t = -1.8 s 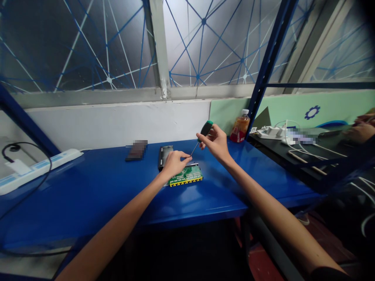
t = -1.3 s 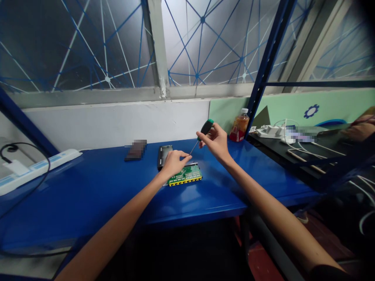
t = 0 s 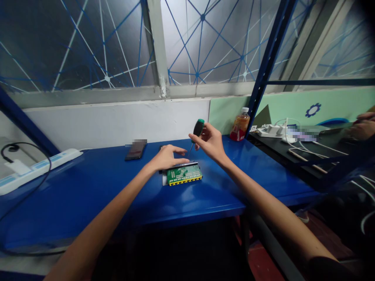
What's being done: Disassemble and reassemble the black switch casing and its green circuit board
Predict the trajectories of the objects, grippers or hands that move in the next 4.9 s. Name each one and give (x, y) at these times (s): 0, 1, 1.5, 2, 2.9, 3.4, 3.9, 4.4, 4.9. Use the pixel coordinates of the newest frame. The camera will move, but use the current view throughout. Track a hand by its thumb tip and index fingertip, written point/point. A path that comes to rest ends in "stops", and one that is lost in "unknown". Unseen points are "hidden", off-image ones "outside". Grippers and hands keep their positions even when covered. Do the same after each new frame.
green and black screwdriver: (197, 130) (182, 146) (181, 147) (181, 146) (183, 150) (180, 147) (183, 147) (181, 149) (179, 148)
left hand: (189, 161)/(188, 155) (186, 166)/(187, 166) (187, 169)/(186, 168) (185, 169)/(187, 169) (187, 169)/(187, 169) (186, 169)/(186, 169) (187, 169)/(187, 170) (185, 169)/(187, 171) (184, 167)/(187, 171)
right hand: (191, 135)/(196, 131) (177, 152)/(182, 146) (177, 154)/(181, 148) (177, 157)/(180, 147) (178, 159)/(179, 151) (177, 156)/(180, 149) (181, 152)/(180, 143) (179, 157)/(177, 142) (182, 155)/(178, 142)

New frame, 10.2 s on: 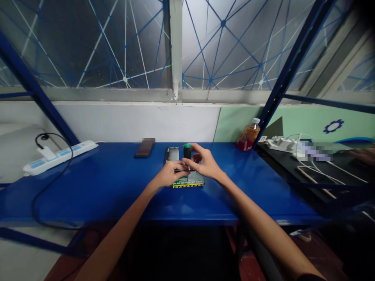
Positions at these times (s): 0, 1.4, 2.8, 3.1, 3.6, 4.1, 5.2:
green and black screwdriver: (187, 154) (187, 153) (191, 152) (195, 149) (203, 144) stops
right hand: (185, 161)/(185, 148) (187, 160)/(185, 147) (186, 158)/(187, 150) (189, 153)/(192, 147) (199, 145)/(203, 143) (196, 148)/(200, 146) (199, 142)/(201, 140)

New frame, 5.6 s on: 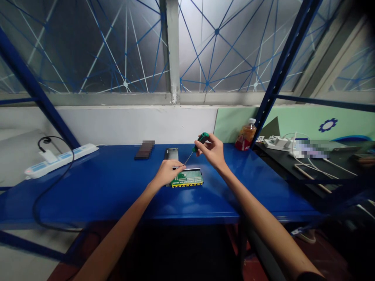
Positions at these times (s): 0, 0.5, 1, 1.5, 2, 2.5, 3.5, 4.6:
green and black screwdriver: (199, 143) (199, 143) (199, 143) (197, 144) (195, 144) (179, 141) (175, 150) (174, 150)
left hand: (185, 167)/(187, 169) (186, 167)/(187, 171) (185, 167)/(187, 170) (186, 168)/(187, 171) (187, 170)/(189, 170) (178, 165)/(180, 163) (177, 169)/(178, 168) (176, 166)/(177, 167)
right hand: (197, 142)/(199, 140) (197, 142)/(199, 139) (197, 142)/(199, 139) (193, 146)/(197, 140) (190, 148)/(194, 143) (175, 142)/(179, 140) (170, 151)/(175, 149) (171, 154)/(171, 144)

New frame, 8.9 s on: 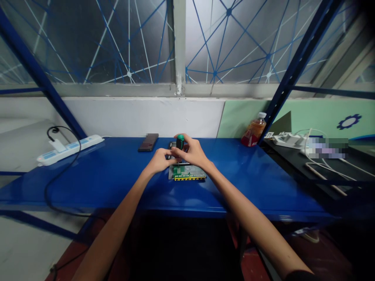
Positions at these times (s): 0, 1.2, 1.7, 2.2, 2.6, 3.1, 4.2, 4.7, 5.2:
right hand: (174, 149)/(175, 141) (173, 149)/(178, 145) (173, 149)/(176, 143) (174, 148)/(177, 143) (174, 148)/(175, 140) (174, 148)/(175, 141) (173, 149)/(177, 145) (173, 149)/(177, 146) (172, 150)/(179, 148)

